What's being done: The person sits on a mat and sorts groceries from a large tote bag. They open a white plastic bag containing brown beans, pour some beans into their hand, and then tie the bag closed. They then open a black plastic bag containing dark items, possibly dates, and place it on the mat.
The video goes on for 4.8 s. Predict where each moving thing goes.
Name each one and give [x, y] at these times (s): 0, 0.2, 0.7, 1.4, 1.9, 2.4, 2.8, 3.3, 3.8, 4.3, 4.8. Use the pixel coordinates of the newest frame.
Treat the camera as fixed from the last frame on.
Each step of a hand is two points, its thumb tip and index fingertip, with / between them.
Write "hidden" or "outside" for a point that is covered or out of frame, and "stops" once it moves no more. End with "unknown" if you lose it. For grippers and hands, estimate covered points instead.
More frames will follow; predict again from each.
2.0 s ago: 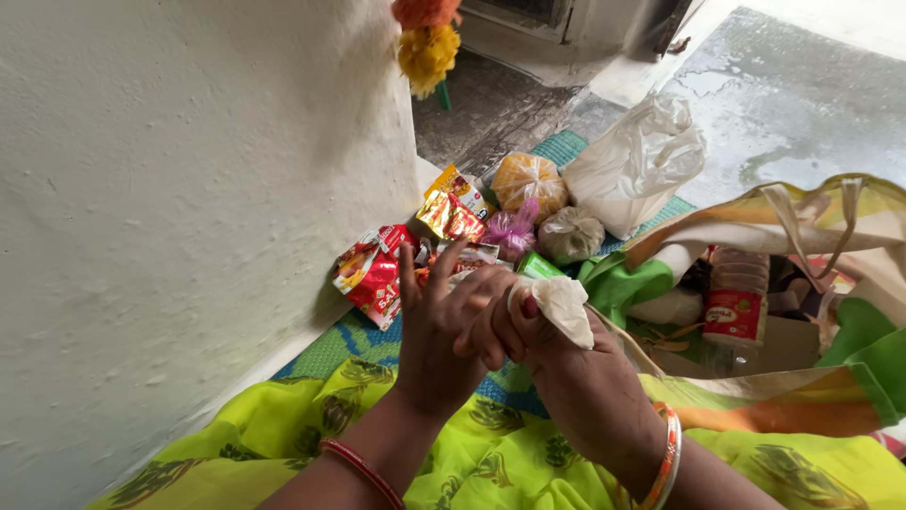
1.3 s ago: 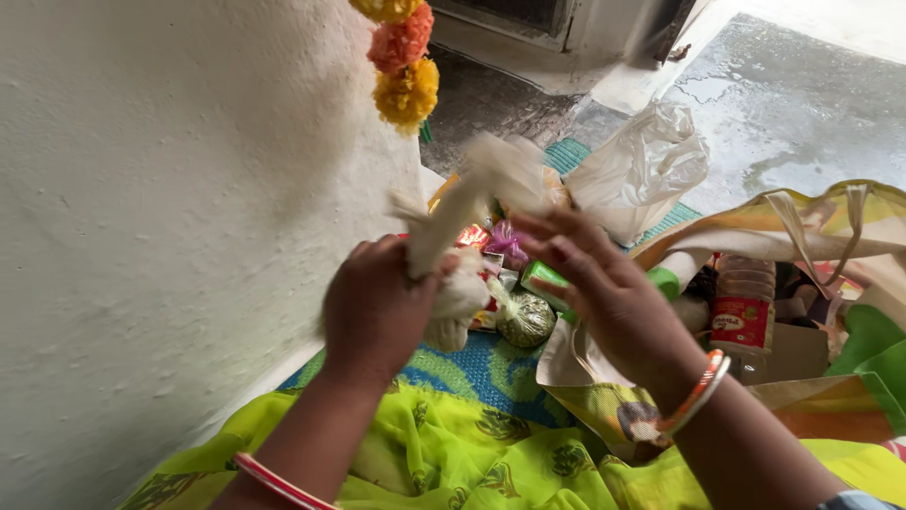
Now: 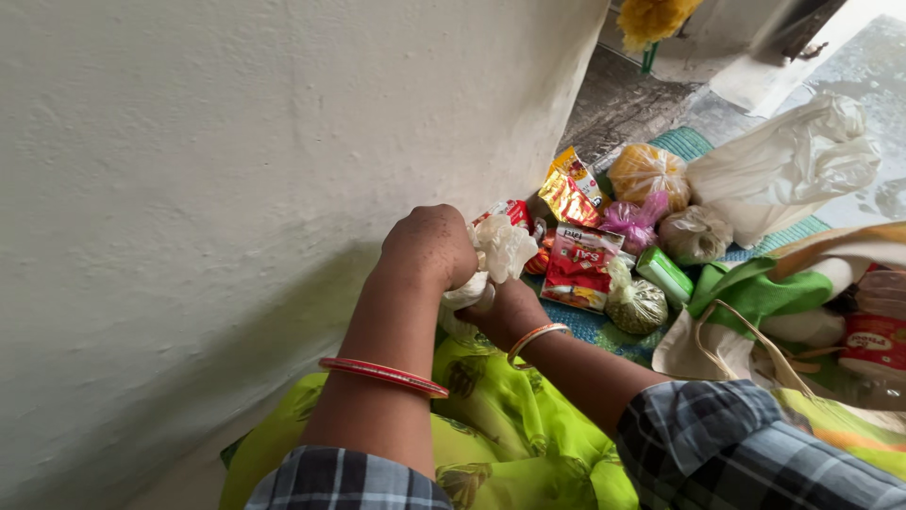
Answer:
knotted white plastic bag: [484, 269] [477, 271] [471, 271] [462, 271] stops
small white plastic jar: [804, 327] [804, 327] [804, 327] [804, 327] [804, 327] [804, 327] [804, 327] [804, 327] [820, 358] [897, 264] [843, 243]
large yellow and green tote bag: [807, 340] [807, 340] [807, 340] [807, 340] [807, 340] [846, 334] [848, 337] [865, 333] [879, 331] [860, 331] [860, 331]
left hand: [457, 258]/[451, 248] [456, 244]/[449, 235] [532, 201]/[521, 189] [748, 319]/[750, 254] [789, 323]/[809, 278] [780, 354]/[767, 329] [751, 316]/[732, 243] [774, 338]/[723, 267] [780, 353]/[726, 285] outside/[801, 257] [823, 253]/[740, 244]
right hand: [460, 317]/[473, 277] [463, 322]/[475, 284] [523, 285]/[525, 263] [745, 278]/[745, 231] outside/[899, 259] [834, 296]/[807, 295] [762, 331]/[775, 280] [804, 322]/[813, 308] [782, 360]/[797, 335] outside/[874, 244] [872, 226]/[877, 220]

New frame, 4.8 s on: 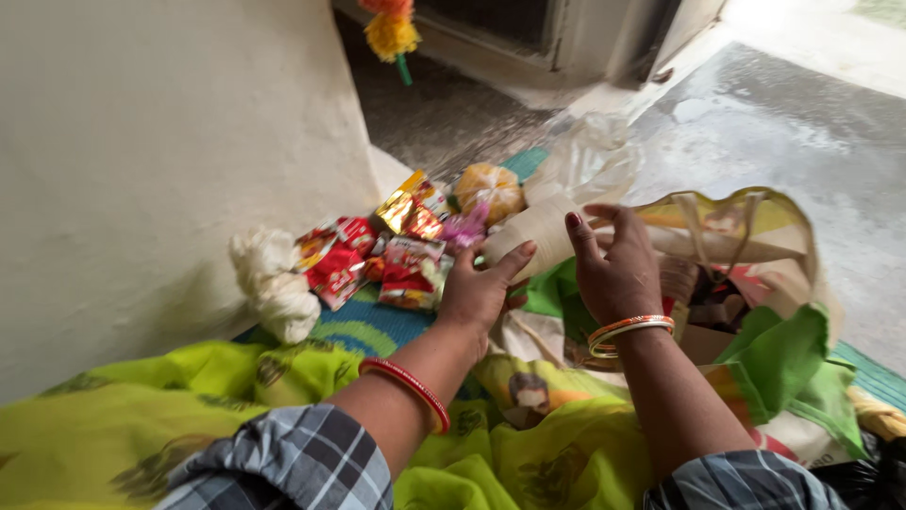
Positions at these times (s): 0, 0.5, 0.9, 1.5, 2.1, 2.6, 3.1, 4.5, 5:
small white plastic jar: [535, 238] [377, 286] [309, 303] [328, 316] hidden hidden [337, 315] stops
small black plastic bag with brown lumps: hidden [611, 288] [611, 288] [611, 288] [611, 288] [611, 288] [611, 288] [620, 278] [522, 247]
left hand: [530, 248]/[502, 246] [402, 302]/[379, 255] [323, 310]/[332, 268] [333, 322]/[350, 278] [366, 325]/[360, 281] [376, 315]/[372, 285] [512, 326]/[524, 306] [611, 226]/[621, 228] [534, 270]/[508, 221]
right hand: [571, 224]/[593, 219] [473, 268]/[482, 214] [398, 320]/[385, 263] [426, 304]/[435, 242] [443, 300]/[444, 247] [450, 345]/[443, 291] [649, 286]/[637, 279] [601, 300]/[604, 270] [527, 272]/[546, 249]

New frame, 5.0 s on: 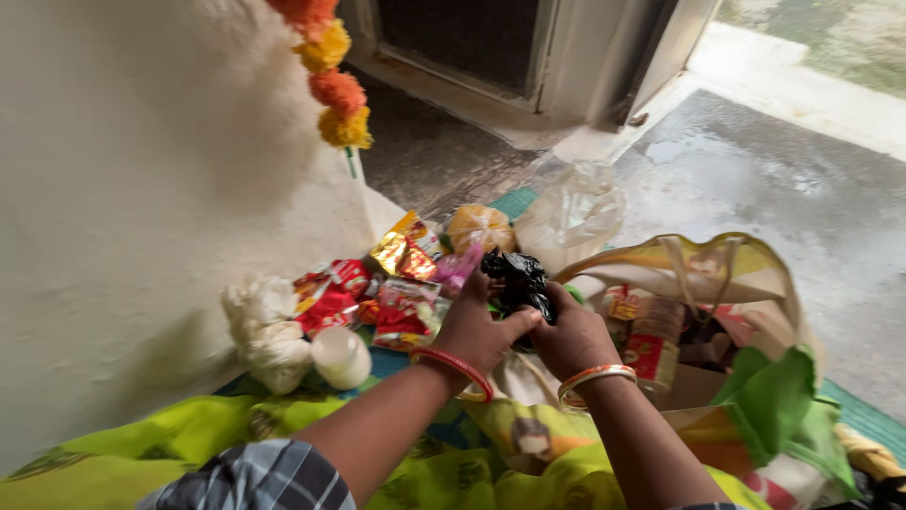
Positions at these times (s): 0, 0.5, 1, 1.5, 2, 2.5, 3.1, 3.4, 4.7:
small black plastic bag with brown lumps: [518, 288] [410, 344] [406, 363] [413, 376] [408, 379] [406, 379] [403, 372] [399, 368] [408, 367]
left hand: [530, 311]/[504, 263] [408, 341]/[410, 335] [404, 330]/[400, 344] [415, 359]/[413, 344] [404, 345]/[406, 365] [410, 344]/[407, 358] [399, 339]/[392, 360] [403, 338]/[399, 349] [377, 355]/[388, 346]
right hand: [522, 312]/[540, 289] [427, 348]/[437, 297] [415, 364]/[424, 332] [424, 368]/[430, 315] [417, 369]/[424, 353] [416, 358]/[419, 345] [423, 361]/[423, 350] [405, 362]/[414, 347] [456, 313]/[445, 327]

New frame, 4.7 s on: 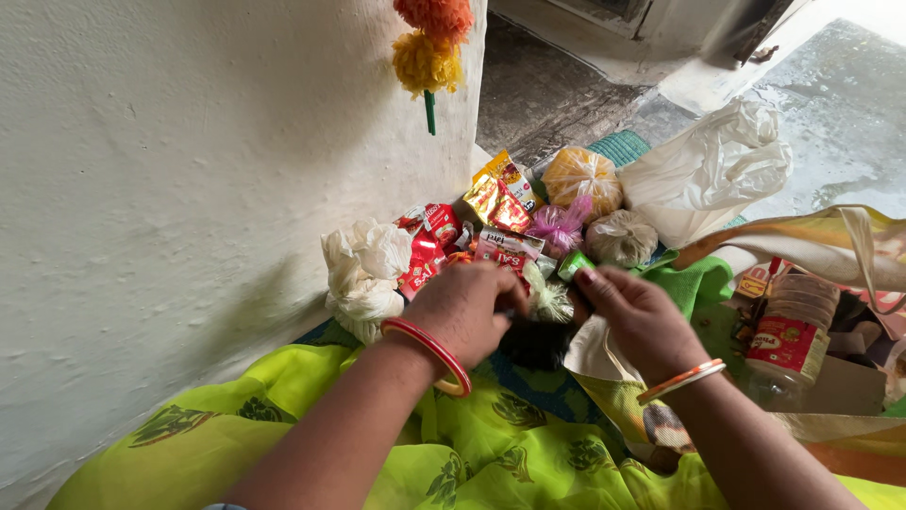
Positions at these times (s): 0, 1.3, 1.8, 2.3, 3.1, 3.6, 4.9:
small black plastic bag with brown lumps: [538, 337] [531, 334] [543, 327] [546, 328] [543, 348] [522, 348] [520, 355]
left hand: [507, 322]/[519, 312] [490, 304]/[483, 304] [501, 277]/[512, 284] [505, 341]/[468, 305] [506, 344]/[525, 295] [493, 362]/[477, 331] [503, 372]/[477, 327]
right hand: [590, 278]/[571, 292] [561, 333]/[569, 313] [585, 344]/[592, 310] [595, 288]/[583, 282] [565, 337]/[564, 321] [565, 394]/[544, 313] [542, 387]/[535, 325]

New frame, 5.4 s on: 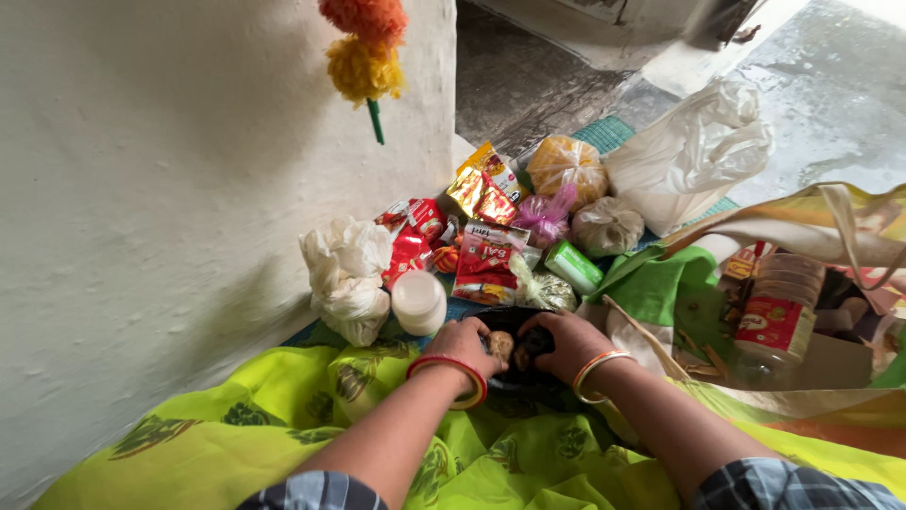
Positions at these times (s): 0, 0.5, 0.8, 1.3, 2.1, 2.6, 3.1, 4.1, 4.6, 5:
small black plastic bag with brown lumps: [515, 350] [517, 327] [532, 285] [550, 284] [544, 287] [529, 318] [515, 337] [538, 343] stops
left hand: [503, 368]/[481, 331] [506, 329]/[483, 302] [510, 272]/[510, 264] [512, 308]/[515, 257] [501, 312]/[519, 256] [498, 332]/[497, 285] [484, 342]/[480, 307] [534, 324]/[496, 328] [480, 332]/[482, 318] [492, 322]/[497, 314]
right hand: [537, 365]/[522, 331] [532, 344]/[526, 306] [561, 301]/[543, 251] [590, 309]/[565, 243] [590, 305]/[562, 249] [549, 302]/[534, 288] [542, 333]/[521, 320] [563, 303]/[568, 297] [560, 315]/[569, 308] [564, 307]/[572, 301]

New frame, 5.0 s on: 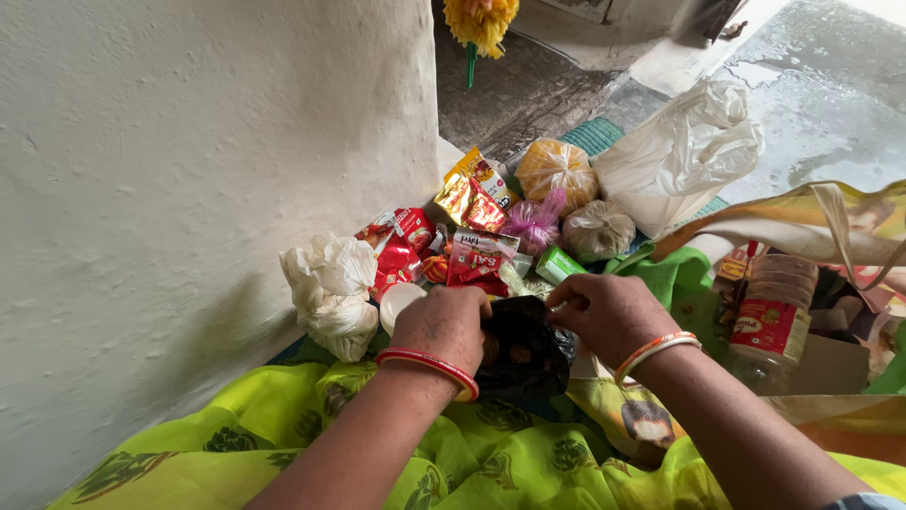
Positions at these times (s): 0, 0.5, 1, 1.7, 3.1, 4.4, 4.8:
small black plastic bag with brown lumps: [524, 348] [524, 352] [512, 350] [537, 311] [534, 308] [538, 274] [512, 272]
left hand: [481, 330]/[486, 321] [504, 340]/[481, 327] [464, 382]/[449, 373] [496, 264]/[494, 254] [530, 364]/[507, 248] [511, 313]/[505, 276] [473, 280]/[475, 257]
right hand: [553, 311]/[561, 305] [566, 331]/[519, 311] [550, 349]/[553, 334] [580, 297]/[592, 246] [553, 278]/[535, 275] [629, 217]/[631, 211] [596, 247]/[589, 233]

